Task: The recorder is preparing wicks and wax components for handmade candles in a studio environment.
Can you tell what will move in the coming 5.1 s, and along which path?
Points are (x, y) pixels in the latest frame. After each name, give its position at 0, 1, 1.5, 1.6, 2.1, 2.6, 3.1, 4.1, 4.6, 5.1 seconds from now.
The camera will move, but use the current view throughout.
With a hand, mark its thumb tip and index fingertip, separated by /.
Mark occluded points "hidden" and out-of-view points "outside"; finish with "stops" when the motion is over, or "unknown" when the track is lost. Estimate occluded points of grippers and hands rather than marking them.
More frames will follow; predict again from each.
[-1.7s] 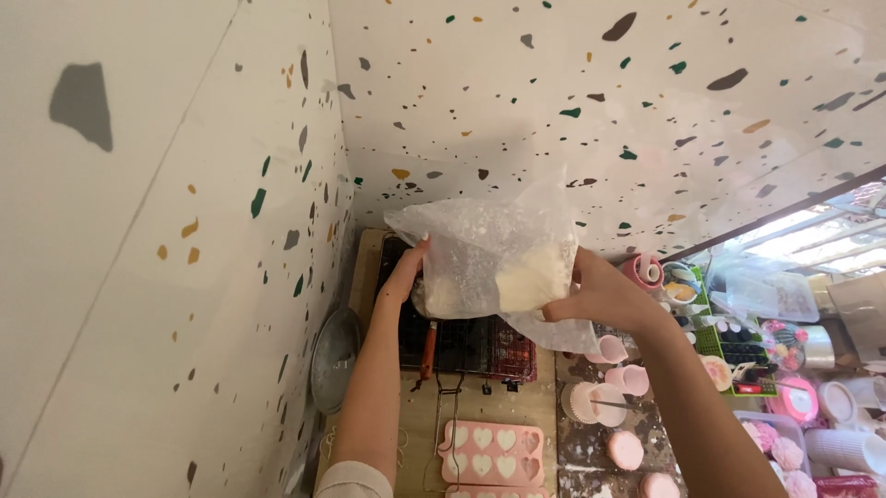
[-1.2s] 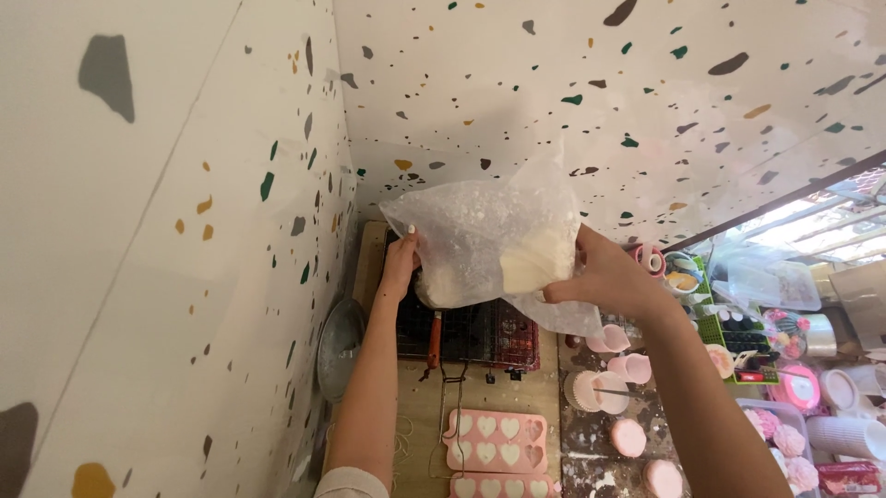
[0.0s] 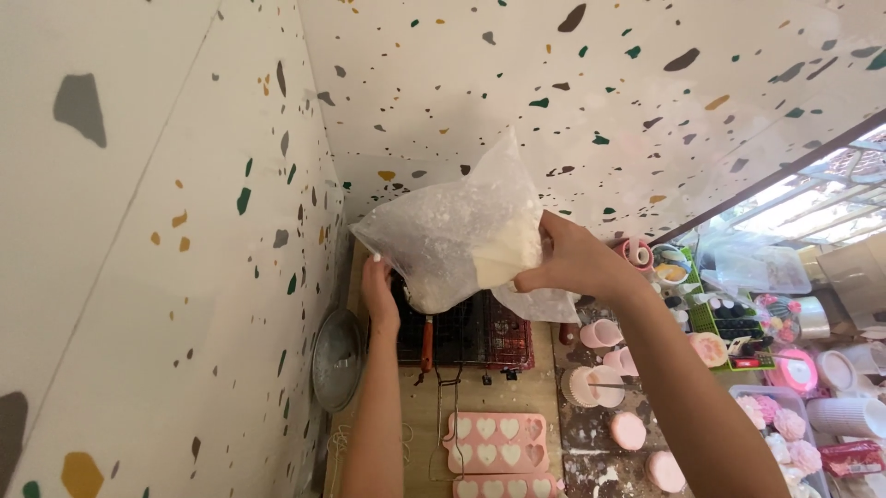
clear plastic bag of white wax: (468, 238) (480, 232) (481, 235) (483, 232) (467, 233) (458, 233) (463, 226) (598, 272) (772, 493) outside
left hand: (376, 260)/(381, 248) (444, 302)/(448, 290) (428, 324)/(433, 324) (420, 318)/(414, 317) (426, 305)/(411, 294) (450, 310)/(410, 282) (425, 296)/(416, 292) (525, 399)/(512, 387) outside outside
right hand: (520, 283)/(517, 234) (540, 284)/(540, 234) (535, 278)/(542, 232) (535, 274)/(539, 229) (525, 279)/(519, 223) (511, 281)/(502, 226) (517, 278)/(515, 220) (679, 347)/(666, 304) outside outside

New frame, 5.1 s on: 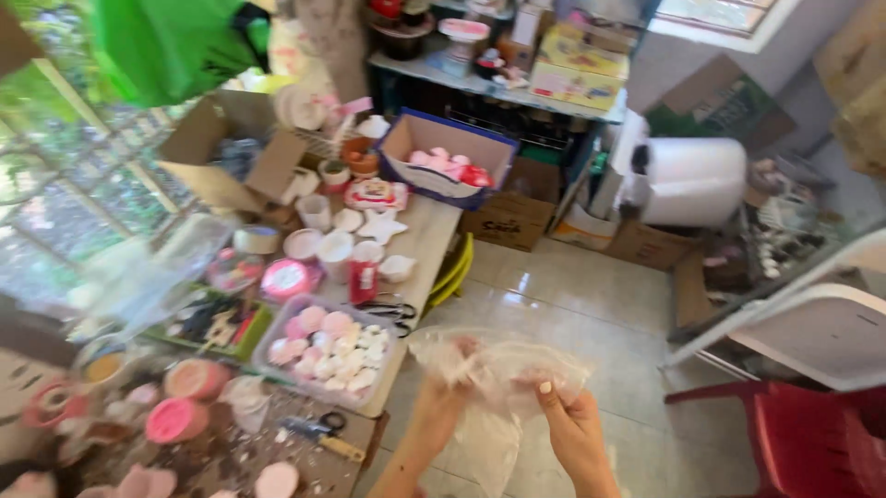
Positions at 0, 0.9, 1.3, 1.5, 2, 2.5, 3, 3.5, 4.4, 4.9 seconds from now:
clear plastic bag of white wax: (491, 401) (507, 198) (477, 204) (466, 203) (467, 217) (478, 211) (465, 219) (468, 222) stops
left hand: (464, 380)/(465, 346) (464, 177)/(467, 170) (436, 205)/(451, 190) (430, 210)/(422, 203) (412, 230)/(409, 224) (433, 223)/(437, 220) (432, 222)/(426, 215) (453, 219)/(443, 217) (463, 215)/(458, 213) (459, 207)/(453, 209)
right hand: (542, 385)/(521, 381) (551, 192)/(545, 196) (512, 188)/(503, 182) (500, 171)/(500, 169) (507, 173)/(489, 169) (507, 166)/(489, 171) (500, 199)/(494, 200) (467, 200)/(458, 195) (468, 197)/(467, 192) (480, 201)/(473, 183)

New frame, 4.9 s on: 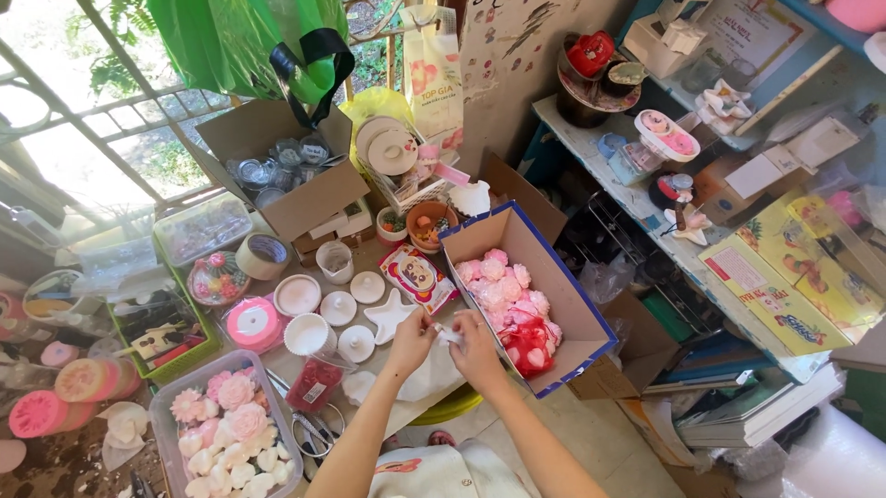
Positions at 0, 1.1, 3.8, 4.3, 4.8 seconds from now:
clear plastic bag of white wax: (435, 368) (458, 386) hidden hidden hidden
left hand: (436, 327)/(428, 326) (448, 359)/(447, 354) unknown
right hand: (454, 345)/(456, 321) (480, 423)/(487, 429) outside outside outside

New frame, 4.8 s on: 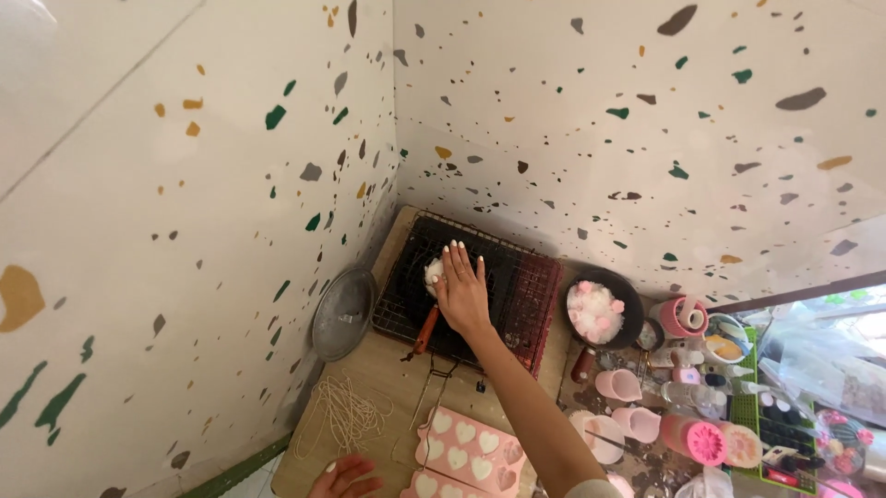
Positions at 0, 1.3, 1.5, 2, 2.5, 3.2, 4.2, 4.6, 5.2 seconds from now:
left hand: (336, 458)/(361, 455) (432, 337)/(423, 332) (430, 337)/(420, 331) (435, 341)/(419, 351) (439, 342)/(422, 349) (433, 341)/(418, 354) (443, 484)/(448, 443) outside (333, 480)/outside
right hand: (437, 275)/(446, 248) (507, 387)/(494, 385) (497, 386)/(493, 382) (494, 385)/(513, 388) (507, 384)/(500, 381) (511, 383)/(490, 380) (501, 490)/(482, 491) outside outside

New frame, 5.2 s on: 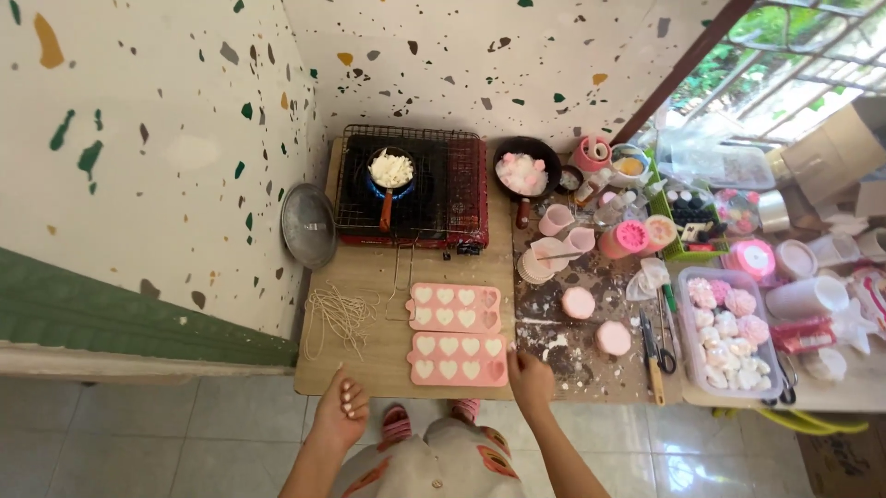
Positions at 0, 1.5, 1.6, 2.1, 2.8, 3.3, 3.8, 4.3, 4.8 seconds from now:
left hand: (341, 366)/(346, 388) (362, 333)/(333, 324) (365, 330)/(341, 321) (319, 306)/(312, 310) (348, 316)/(312, 307) (312, 299)/(287, 286) (311, 321)/(305, 307) (343, 339)/(331, 334) (371, 356)/(366, 350)
right hand: (510, 354)/(514, 355) (525, 370)/(525, 364) (527, 386)/(526, 379) (512, 391)/(510, 387) (487, 414)/(483, 407) (367, 358)/(364, 351) (409, 343)/(406, 339) (366, 325)/(364, 319) (450, 357)/(454, 355)

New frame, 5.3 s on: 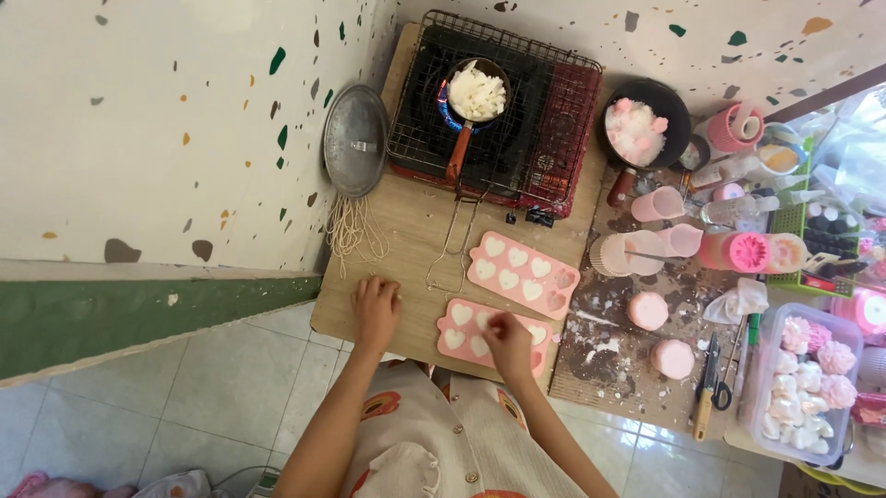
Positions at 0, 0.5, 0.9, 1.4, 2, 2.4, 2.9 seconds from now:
left hand: (396, 300)/(397, 284) (431, 295)/(427, 283) (428, 292)/(432, 285) (427, 291)/(426, 282) (439, 329)/(436, 323) (393, 295)/(392, 290) (455, 311)/(451, 300)
right hand: (485, 328)/(491, 324) (455, 295)/(449, 291) (488, 302)/(486, 292) (504, 333)/(497, 319) (468, 341)/(465, 339) (515, 353)/(511, 354) (673, 429)/(668, 423)

